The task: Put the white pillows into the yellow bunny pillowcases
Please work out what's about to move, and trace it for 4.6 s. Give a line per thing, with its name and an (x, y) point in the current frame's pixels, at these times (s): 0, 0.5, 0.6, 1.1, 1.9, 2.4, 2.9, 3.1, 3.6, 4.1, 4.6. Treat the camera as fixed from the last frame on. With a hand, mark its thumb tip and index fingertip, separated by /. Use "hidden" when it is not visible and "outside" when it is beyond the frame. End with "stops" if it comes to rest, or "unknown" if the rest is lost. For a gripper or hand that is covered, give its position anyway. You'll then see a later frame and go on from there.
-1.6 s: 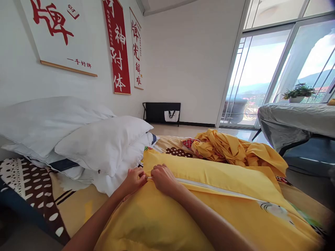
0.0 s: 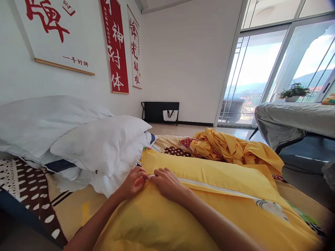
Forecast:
pillow in yellow bunny pillowcase: (199, 206) (199, 206) (199, 206) (194, 206) (198, 212) (198, 211) (200, 206) (200, 201) (196, 203) (197, 203) (201, 200)
left hand: (143, 181)/(148, 181) (143, 185)/(144, 187) (142, 185)/(142, 184) (145, 170)/(143, 170) (151, 174)/(146, 178) (152, 173)/(150, 179) (198, 177)/(196, 167) (181, 176)/(181, 166) (145, 180)/(145, 175) unknown
right hand: (157, 181)/(152, 183) (158, 182)/(153, 185) (157, 182)/(154, 184) (203, 180)/(207, 188) (253, 194)/(264, 205) (265, 198)/(265, 202) (203, 178)/(200, 165) (221, 182)/(218, 170) (264, 201)/(262, 193) (294, 206)/(286, 211) (291, 208)/(287, 215)

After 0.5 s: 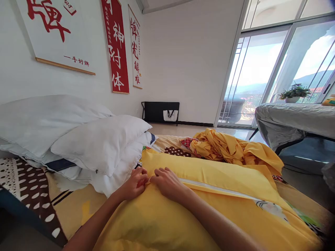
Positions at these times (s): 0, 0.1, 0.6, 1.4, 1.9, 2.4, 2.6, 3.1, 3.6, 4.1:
pillow in yellow bunny pillowcase: (199, 206) (199, 206) (194, 206) (198, 212) (198, 211) (200, 206) (200, 202) (195, 203) (197, 203) (200, 200)
left hand: (143, 185)/(145, 186) (142, 185)/(143, 184) (145, 170)/(143, 170) (152, 174)/(146, 178) (152, 173)/(150, 179) (199, 178)/(196, 167) (181, 176)/(181, 166) (145, 180)/(145, 174) unknown
right hand: (158, 182)/(153, 185) (157, 182)/(154, 184) (203, 180)/(207, 188) (253, 195)/(264, 205) (265, 198)/(265, 202) (203, 178)/(200, 166) (221, 183)/(218, 170) (264, 202)/(262, 194) (294, 206)/(286, 212) (291, 208)/(287, 216)

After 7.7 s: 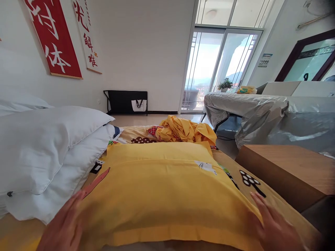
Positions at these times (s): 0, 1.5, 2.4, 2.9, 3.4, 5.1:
pillow in yellow bunny pillowcase: hidden (163, 191) (166, 190) (162, 190) (165, 183) (165, 177)

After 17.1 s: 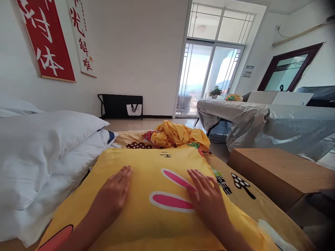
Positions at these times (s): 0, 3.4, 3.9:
right hand: (191, 186)/(189, 173) (240, 213)/(233, 211) unknown

